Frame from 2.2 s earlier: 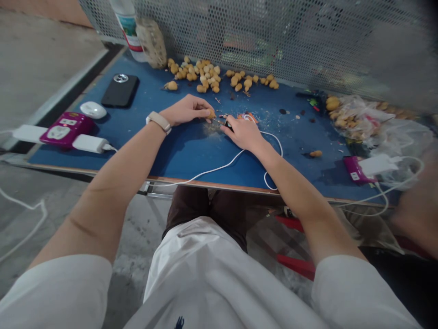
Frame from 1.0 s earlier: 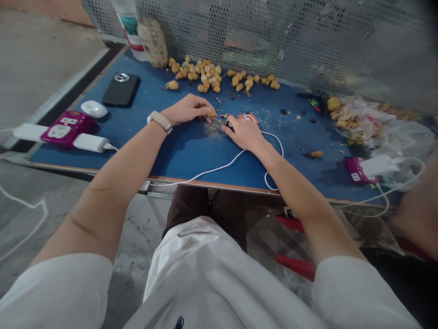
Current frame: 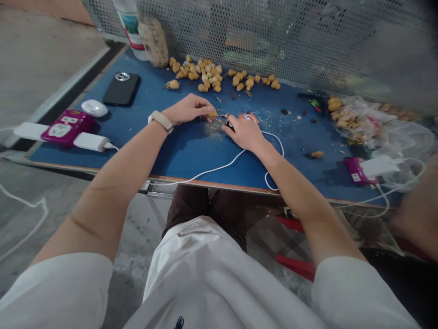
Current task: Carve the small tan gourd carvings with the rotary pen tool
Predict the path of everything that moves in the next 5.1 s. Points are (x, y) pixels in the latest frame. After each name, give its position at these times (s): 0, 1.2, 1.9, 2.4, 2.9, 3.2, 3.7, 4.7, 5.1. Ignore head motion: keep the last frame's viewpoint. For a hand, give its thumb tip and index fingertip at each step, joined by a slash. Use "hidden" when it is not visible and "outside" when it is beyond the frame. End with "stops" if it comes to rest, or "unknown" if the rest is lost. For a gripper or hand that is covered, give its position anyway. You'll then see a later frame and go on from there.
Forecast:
black corded rotary pen tool: (229, 123) (230, 123) (230, 123) (230, 122) (230, 122) (232, 121) (238, 118) (235, 122) (235, 122)
right hand: (222, 126)/(224, 121) (220, 126)/(224, 120) (219, 125)/(224, 120) (220, 125)/(224, 120) (220, 124)/(224, 121) (220, 122)/(225, 120) (225, 115)/(227, 120) (223, 122)/(226, 119) (223, 122)/(227, 122)

